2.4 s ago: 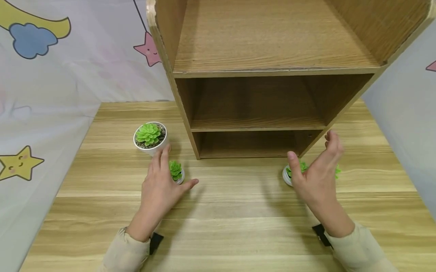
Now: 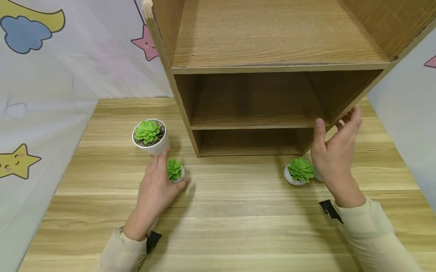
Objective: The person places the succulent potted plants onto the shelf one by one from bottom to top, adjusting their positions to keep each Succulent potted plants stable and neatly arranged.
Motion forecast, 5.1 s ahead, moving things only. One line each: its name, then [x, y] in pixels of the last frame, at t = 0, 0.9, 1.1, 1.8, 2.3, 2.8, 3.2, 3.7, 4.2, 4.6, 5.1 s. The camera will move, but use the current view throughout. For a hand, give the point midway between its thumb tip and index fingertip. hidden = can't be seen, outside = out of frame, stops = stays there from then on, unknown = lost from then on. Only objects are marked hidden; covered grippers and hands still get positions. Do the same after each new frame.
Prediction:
small succulent in white pot: [174, 171] [174, 171] [174, 171] [174, 171] [175, 172] [176, 173] [180, 175] [189, 174] [197, 171] [204, 170] [215, 166]
left hand: [175, 164] [174, 166] [174, 166] [173, 169] [173, 169] [175, 172] [180, 172] [188, 171] [196, 168] [203, 167] [212, 163]

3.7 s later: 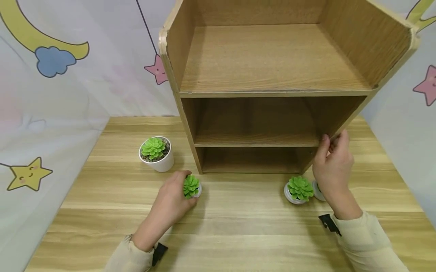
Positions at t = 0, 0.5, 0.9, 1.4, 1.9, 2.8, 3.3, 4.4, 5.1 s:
small succulent in white pot: [191, 187] [198, 185] [206, 184] [216, 179] [220, 176] [227, 173] [228, 170] [233, 164] [231, 160]
left hand: [190, 185] [198, 182] [205, 182] [214, 178] [219, 174] [224, 169] [225, 167] [228, 163] [228, 158]

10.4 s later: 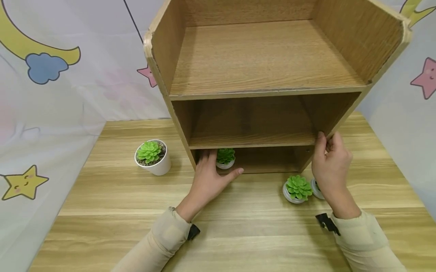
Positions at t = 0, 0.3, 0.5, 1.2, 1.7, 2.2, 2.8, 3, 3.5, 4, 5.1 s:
left hand: [225, 154] [225, 156] [225, 158] [224, 162] [224, 165] [226, 169] [223, 170] [221, 171] [212, 170] [200, 167] [166, 159]

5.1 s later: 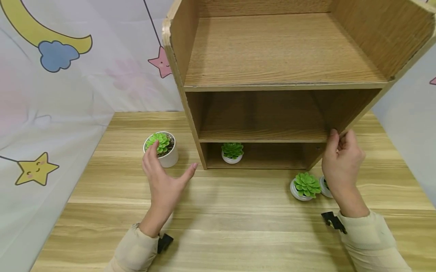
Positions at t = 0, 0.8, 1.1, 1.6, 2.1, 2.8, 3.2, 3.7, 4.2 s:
left hand: [175, 152] [159, 150] [158, 149] [156, 148] [156, 148] [158, 148] stops

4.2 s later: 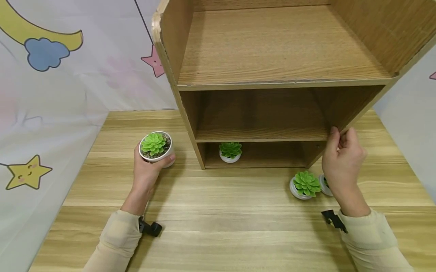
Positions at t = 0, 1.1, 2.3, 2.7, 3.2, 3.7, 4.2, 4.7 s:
succulent in large white pot with pebbles: [156, 148] [157, 148] [157, 150] [158, 153] [160, 154] [160, 155] [162, 157] [163, 158]
left hand: [157, 148] [158, 148] [159, 149] [159, 152] [160, 153] [161, 155] [163, 156] [165, 158]

